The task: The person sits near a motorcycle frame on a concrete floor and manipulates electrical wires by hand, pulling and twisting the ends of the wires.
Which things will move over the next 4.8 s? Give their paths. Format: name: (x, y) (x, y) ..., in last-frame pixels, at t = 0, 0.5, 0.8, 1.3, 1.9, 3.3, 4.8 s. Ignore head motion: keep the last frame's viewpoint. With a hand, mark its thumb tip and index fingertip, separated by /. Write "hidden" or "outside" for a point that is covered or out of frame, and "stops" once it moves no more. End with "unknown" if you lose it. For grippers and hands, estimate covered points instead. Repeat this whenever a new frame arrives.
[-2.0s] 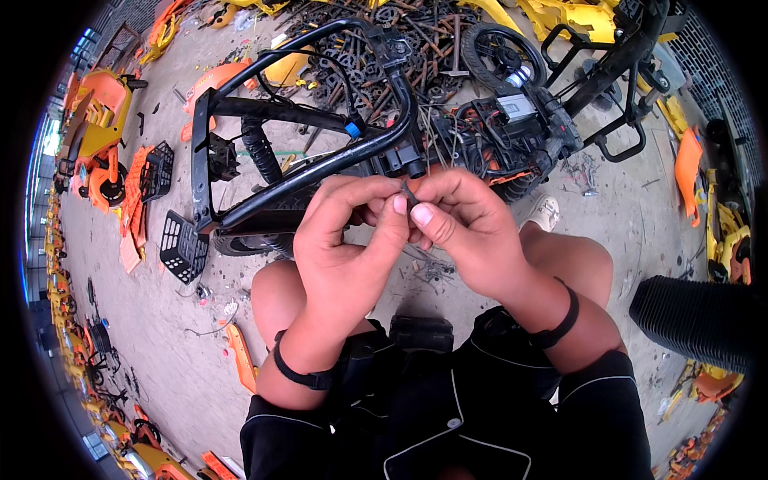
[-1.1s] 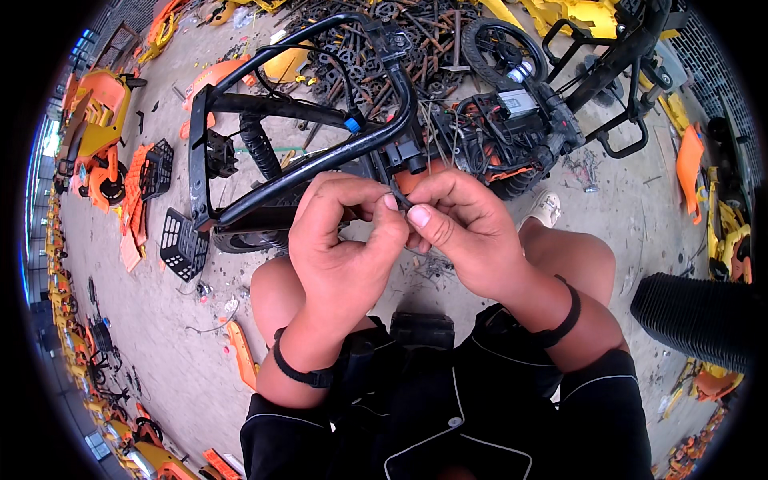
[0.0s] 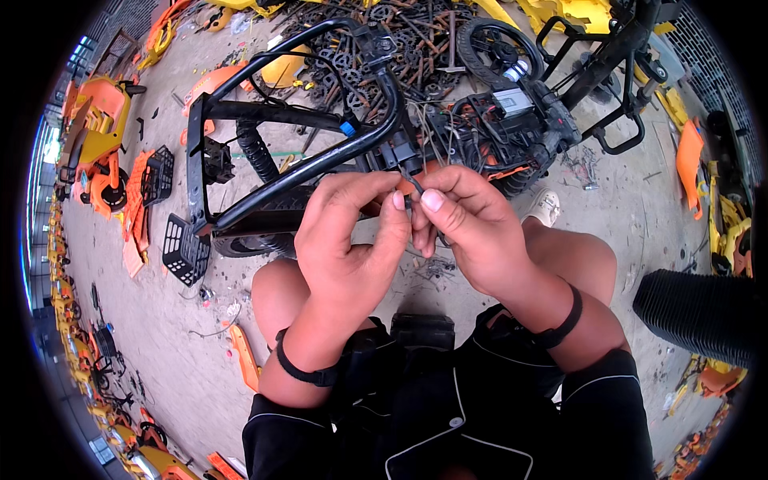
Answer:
black electrical cable with exposed wire ends: (415, 187) (405, 194) (402, 195) (417, 196) (419, 190) (402, 199) (401, 213)
left hand: (396, 197)/(390, 178) (396, 198)/(387, 184) (392, 200)/(383, 198) (349, 194)/(340, 195) (401, 202)/(393, 186) (396, 209)/(391, 181) (411, 228)/(390, 213)
right hand: (431, 196)/(416, 198) (413, 212)/(411, 202) (408, 213)/(409, 201) (429, 210)/(418, 205) (434, 194)/(418, 198) (412, 214)/(404, 211) (415, 216)/(407, 209)

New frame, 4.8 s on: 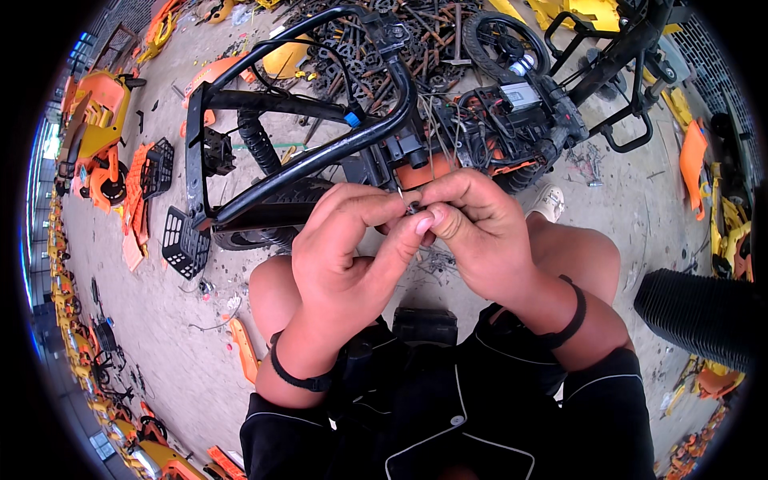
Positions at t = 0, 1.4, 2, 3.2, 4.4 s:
black electrical cable with exposed wire ends: (413, 208) (407, 219) (419, 205) (425, 221) (414, 215)
left hand: (423, 223)/(402, 207) (401, 222)/(394, 203) (424, 234)/(416, 185) (398, 234)/(416, 206) (413, 224)/(408, 196)
right hand: (427, 211)/(418, 204) (426, 231)/(421, 214) (430, 216)/(420, 204) (431, 224)/(428, 227) (429, 221)/(412, 214)

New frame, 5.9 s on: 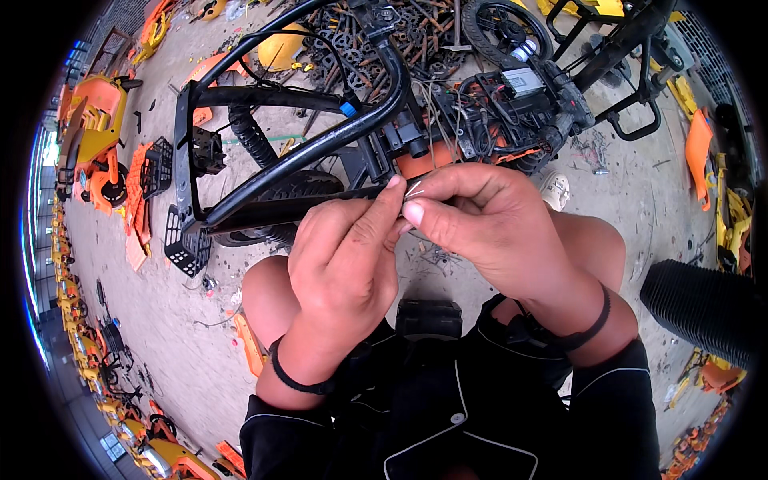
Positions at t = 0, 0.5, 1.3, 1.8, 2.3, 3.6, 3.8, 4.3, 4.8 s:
black electrical cable with exposed wire ends: (404, 199) (397, 196) (379, 186) (399, 204) (410, 200) (415, 208) (415, 205) (409, 217) (406, 223)
left hand: (394, 224)/(399, 181) (396, 216)/(391, 175) (396, 201)/(372, 169) (396, 204)/(381, 190) (390, 187)/(393, 172) (428, 223)/(421, 200) (433, 224)/(420, 192) (431, 230)/(414, 213) (427, 233)/(409, 221)
right hand: (411, 210)/(400, 209) (409, 211)/(396, 196) (398, 243)/(401, 222) (399, 239)/(417, 229) (410, 226)/(422, 227) (414, 230)/(412, 223) (414, 228)/(410, 226) (413, 246)/(406, 239) (405, 252)/(404, 246)

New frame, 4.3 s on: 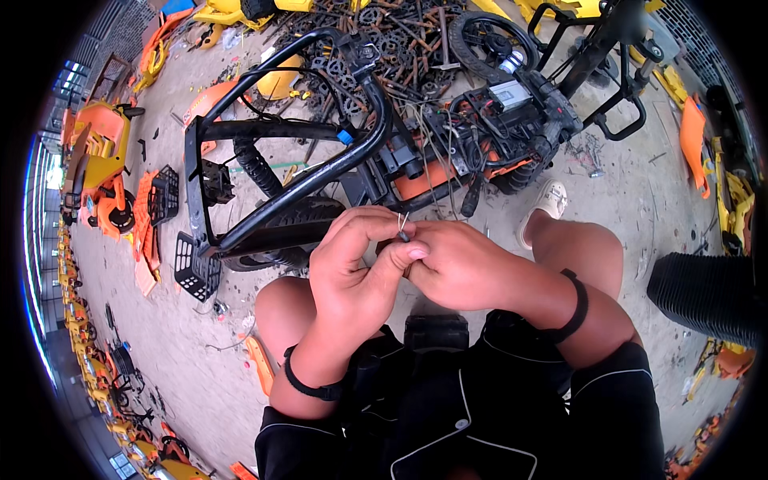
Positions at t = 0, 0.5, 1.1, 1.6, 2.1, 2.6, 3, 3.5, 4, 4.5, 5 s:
black electrical cable with exposed wire ends: (403, 235) (401, 240) (386, 225) (370, 223) (372, 231) (384, 249) (381, 236) (318, 220) (286, 248) (301, 240) (309, 232)
left hand: (423, 245)/(406, 231) (418, 248)/(402, 239) (402, 236)/(389, 216) (387, 236)/(385, 195) (394, 248)/(391, 214) (412, 256)/(408, 234) (402, 235)/(397, 219) (344, 222)/(329, 191) (304, 248)/(293, 217) (321, 247)/(311, 212) (328, 242)/(320, 208)
right hand: (409, 262)/(403, 255) (402, 267)/(401, 262) (390, 263)/(388, 271) (382, 267)/(390, 274) (379, 260)/(386, 262) (388, 263)/(384, 258) (387, 265)/(386, 243) (433, 262)/(451, 251) (424, 322)/(429, 317) (445, 310)/(448, 310) (411, 279)/(411, 271)

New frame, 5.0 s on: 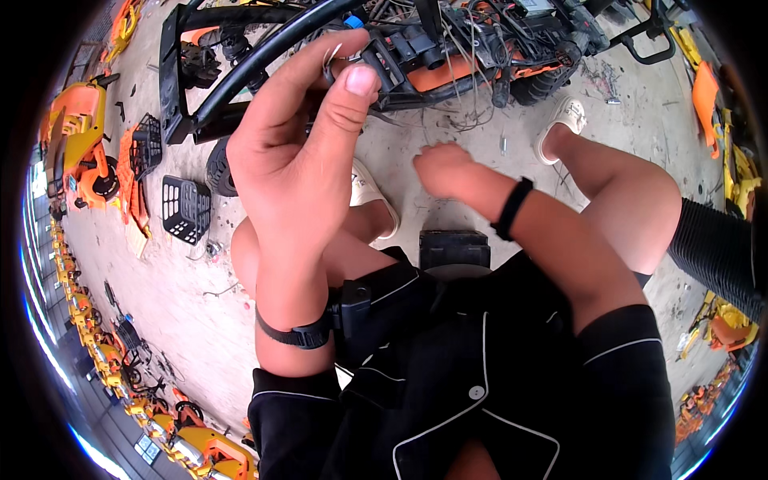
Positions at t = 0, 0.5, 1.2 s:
black electrical cable with exposed wire ends: (330, 71) (404, 77) (452, 90)
left hand: (362, 77)/(346, 43) (438, 93)/(419, 60) (483, 107)/(471, 74)
right hand: (429, 184)/(428, 176) (516, 84)/(498, 73) (497, 66)/(475, 59)

